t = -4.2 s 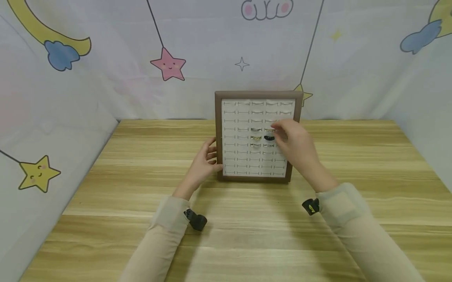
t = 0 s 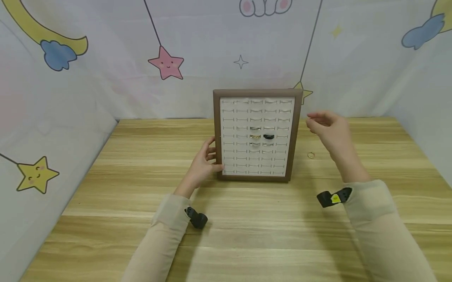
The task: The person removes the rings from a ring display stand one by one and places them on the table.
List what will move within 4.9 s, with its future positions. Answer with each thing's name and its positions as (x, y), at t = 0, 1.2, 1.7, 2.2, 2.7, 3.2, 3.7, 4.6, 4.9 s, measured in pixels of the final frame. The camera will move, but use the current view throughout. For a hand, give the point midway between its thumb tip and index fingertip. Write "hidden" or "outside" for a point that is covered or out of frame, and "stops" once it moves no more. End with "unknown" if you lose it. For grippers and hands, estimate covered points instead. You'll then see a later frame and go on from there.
thick black ring: (268, 136) (268, 136) (269, 137) (269, 137) (272, 139) (289, 137) (317, 133) (321, 152) (321, 155)
right hand: (301, 119) (265, 138) (265, 139) (266, 139) (269, 137) (284, 134) (310, 131) (315, 150) (315, 152)

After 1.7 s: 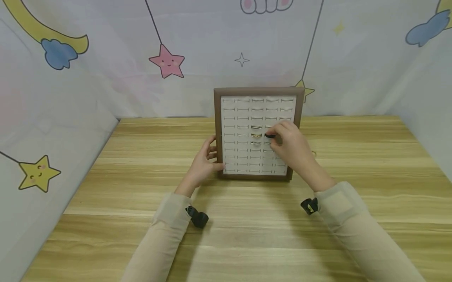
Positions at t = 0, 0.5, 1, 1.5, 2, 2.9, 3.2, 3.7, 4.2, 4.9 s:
thick black ring: (270, 136) (270, 136) (273, 138) (291, 136) (319, 132) (323, 152) (322, 154) stops
right hand: (267, 138) (268, 138) (270, 136) (286, 133) (311, 130) (316, 149) (317, 151) (320, 148) (317, 128) (281, 132)

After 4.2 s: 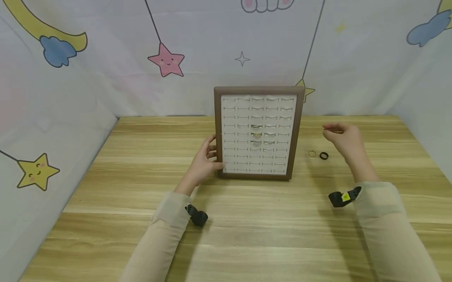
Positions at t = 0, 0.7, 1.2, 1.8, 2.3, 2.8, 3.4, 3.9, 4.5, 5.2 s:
thin silver ring: (269, 143) (269, 143) (269, 143) (268, 142) (269, 142) (272, 138) (299, 129) (325, 132) (335, 151) (335, 155)
right hand: (317, 128) (281, 131) (269, 143) (264, 144) (265, 144) (271, 140) (294, 127) (319, 131) (329, 149) (328, 154)

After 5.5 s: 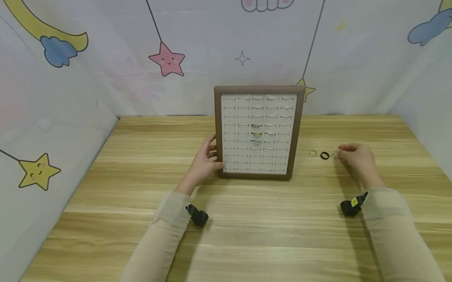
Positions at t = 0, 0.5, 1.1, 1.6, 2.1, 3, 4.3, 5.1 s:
dark metal ring: (256, 126) (256, 126) (256, 126) (256, 126) (255, 127) (256, 129) (313, 113) (337, 139)
right hand: (331, 149) (326, 124) (280, 118) (255, 127) (250, 128) (253, 128) (307, 111) (331, 136)

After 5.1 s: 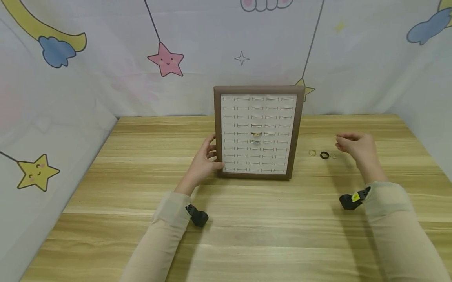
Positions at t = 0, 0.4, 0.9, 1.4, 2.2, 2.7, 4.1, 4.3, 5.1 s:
dark metal ring: (336, 139) (342, 153) (344, 156) stops
gold band ring: (256, 135) (256, 135) (256, 135) (256, 135) (256, 135) (256, 135) (254, 134) (255, 135) (264, 129)
right hand: (330, 136) (337, 150) (338, 151) (340, 148) (316, 116) (275, 124) (251, 136) (253, 136) (261, 129)

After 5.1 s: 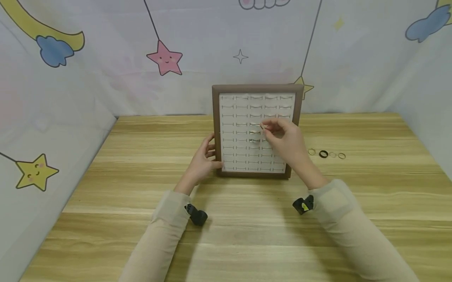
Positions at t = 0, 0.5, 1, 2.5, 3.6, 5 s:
gold band ring: (263, 128) (294, 115) (319, 127) (351, 154) hidden (349, 155)
right hand: (260, 128) (290, 113) (314, 124) (345, 152) (309, 115) (249, 143)

